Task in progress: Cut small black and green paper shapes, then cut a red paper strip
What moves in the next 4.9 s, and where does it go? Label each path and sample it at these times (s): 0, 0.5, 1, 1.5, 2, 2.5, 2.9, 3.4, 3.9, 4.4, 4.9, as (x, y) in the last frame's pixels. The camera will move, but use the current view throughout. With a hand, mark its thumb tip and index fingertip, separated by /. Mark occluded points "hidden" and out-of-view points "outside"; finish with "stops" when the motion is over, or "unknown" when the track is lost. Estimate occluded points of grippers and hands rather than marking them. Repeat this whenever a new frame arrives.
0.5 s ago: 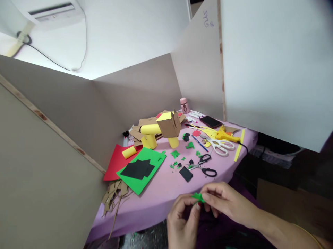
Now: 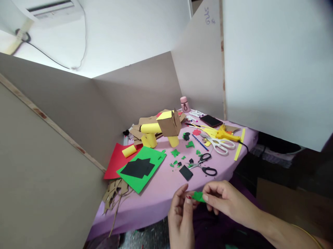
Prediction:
small green paper cutout: (198, 197) (201, 200) (204, 201) (197, 198) (199, 200) (200, 200) (199, 199) (204, 202) stops
left hand: (192, 198)/(189, 189) (196, 204)/(201, 203) (199, 210)/(204, 201) (196, 202)/(203, 203) (199, 204)/(201, 200) (197, 205)/(200, 201) (198, 201)/(199, 202) (198, 211)/(203, 203) (197, 204)/(201, 207) (202, 206)/(205, 215) (199, 205)/(203, 213)
right hand: (200, 197)/(206, 206) (199, 201)/(205, 208) (199, 196)/(204, 209) (199, 202)/(204, 208) (200, 201)/(206, 209) (201, 200)/(205, 210) (200, 200)/(205, 209) (201, 202)/(205, 210) (201, 202)/(204, 209) (201, 201)/(207, 211) (202, 205)/(207, 212)

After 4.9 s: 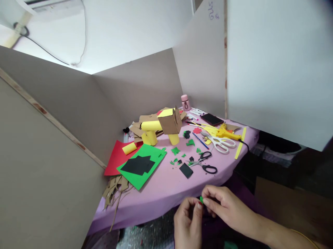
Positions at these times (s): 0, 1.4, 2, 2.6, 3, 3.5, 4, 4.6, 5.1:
small green paper cutout: (201, 199) (199, 200) (193, 198) (189, 196) (185, 194) (184, 194) (190, 195) stops
black-handled scissors: (202, 163) (202, 163) (202, 162) (206, 162) (205, 180) (206, 205) (206, 215) stops
left hand: (199, 202)/(203, 209) (201, 203)/(205, 215) (196, 201)/(196, 208) (192, 198)/(192, 205) (189, 197)/(189, 202) (186, 198)/(188, 201) (190, 199)/(192, 202) stops
right hand: (202, 201)/(207, 208) (197, 197)/(203, 207) (205, 170)/(198, 161) (206, 161)/(202, 163) (205, 182)/(198, 183) (201, 215)/(193, 202) (198, 227)/(193, 211) stops

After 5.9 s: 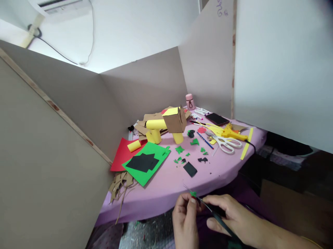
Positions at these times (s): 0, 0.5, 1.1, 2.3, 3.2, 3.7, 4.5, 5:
small green paper cutout: (194, 194) (194, 195) (195, 194) (195, 195) (194, 187) (195, 174) (207, 187) (207, 190)
black-handled scissors: (211, 211) (212, 210) (213, 209) (214, 211) (215, 202) (216, 190) (214, 176) (223, 186)
left hand: (194, 196)/(196, 205) (198, 199)/(198, 206) (197, 197)/(196, 204) (192, 195)/(193, 198) (193, 185)/(194, 193) (196, 172)/(196, 178) (209, 187)/(210, 192) (208, 192)/(207, 198)

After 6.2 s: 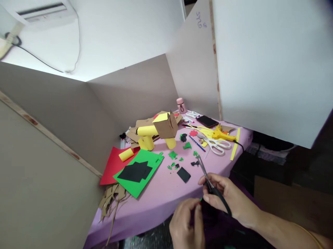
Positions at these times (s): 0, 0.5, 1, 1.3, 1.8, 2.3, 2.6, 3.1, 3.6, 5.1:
small green paper cutout: (201, 201) (199, 197) (199, 200) (195, 200) (195, 198) (195, 198) (194, 198) (194, 200) (193, 201) (200, 203)
black-handled scissors: (211, 186) (210, 190) (209, 192) (211, 213) (210, 214) (210, 215) (209, 214) (209, 213) (210, 212) (209, 192)
left hand: (197, 204)/(201, 202) (200, 201)/(198, 201) (199, 202)/(199, 206) (195, 200)/(198, 206) (196, 201)/(198, 206) (194, 202)/(196, 204) (195, 202)/(196, 205) (195, 202)/(196, 206) (195, 202)/(196, 207) (200, 205)/(201, 207)
right hand: (202, 201)/(201, 188) (199, 203)/(198, 190) (200, 207)/(195, 193) (208, 229)/(201, 210) (205, 230)/(199, 211) (204, 227)/(197, 207) (203, 227)/(198, 208) (206, 229)/(200, 212) (206, 231)/(200, 214) (200, 207)/(198, 195)

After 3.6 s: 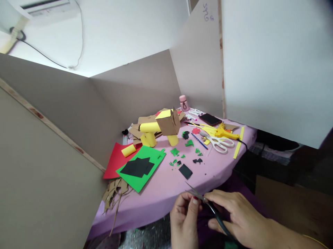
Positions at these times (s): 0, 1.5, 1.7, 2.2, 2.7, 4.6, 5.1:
small green paper cutout: (196, 196) (202, 199) (202, 198) (197, 199) hidden hidden hidden
black-handled scissors: (212, 208) (212, 189) (212, 187) (212, 205) (217, 210) hidden (219, 212)
left hand: (198, 197)/(198, 202) (202, 201)/(203, 203) (203, 204)/(201, 203) (197, 201)/(198, 205) (200, 203)/(199, 204) (197, 205)/(199, 209) (198, 206)/(199, 209)
right hand: (208, 226)/(202, 209) (203, 203)/(200, 191) (202, 201)/(202, 189) (210, 218)/(202, 206) (223, 228)/(208, 211) unknown

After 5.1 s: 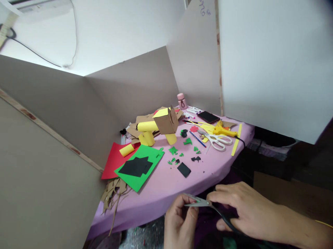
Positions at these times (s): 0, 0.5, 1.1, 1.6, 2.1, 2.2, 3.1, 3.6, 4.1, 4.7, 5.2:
small green paper cutout: hidden hidden (192, 195) (190, 194) (196, 196) (197, 196) (197, 200) stops
black-handled scissors: (216, 210) (216, 210) (202, 165) (197, 157) stops
left hand: (196, 205)/(197, 208) (196, 204)/(197, 207) (192, 195)/(192, 199) (189, 195)/(189, 196) (194, 203)/(198, 199) (194, 202)/(196, 198) (197, 201)/(197, 202) (195, 201)/(196, 206) (192, 199)/(195, 205) stops
right hand: (221, 227)/(209, 209) (219, 223)/(209, 208) (207, 172)/(198, 160) (199, 161)/(196, 162) (194, 199)/(199, 206) (194, 198)/(199, 205) (199, 199)/(202, 210) (197, 202)/(199, 211) (196, 206)/(199, 214) (196, 203)/(199, 212) (196, 206)/(199, 212)

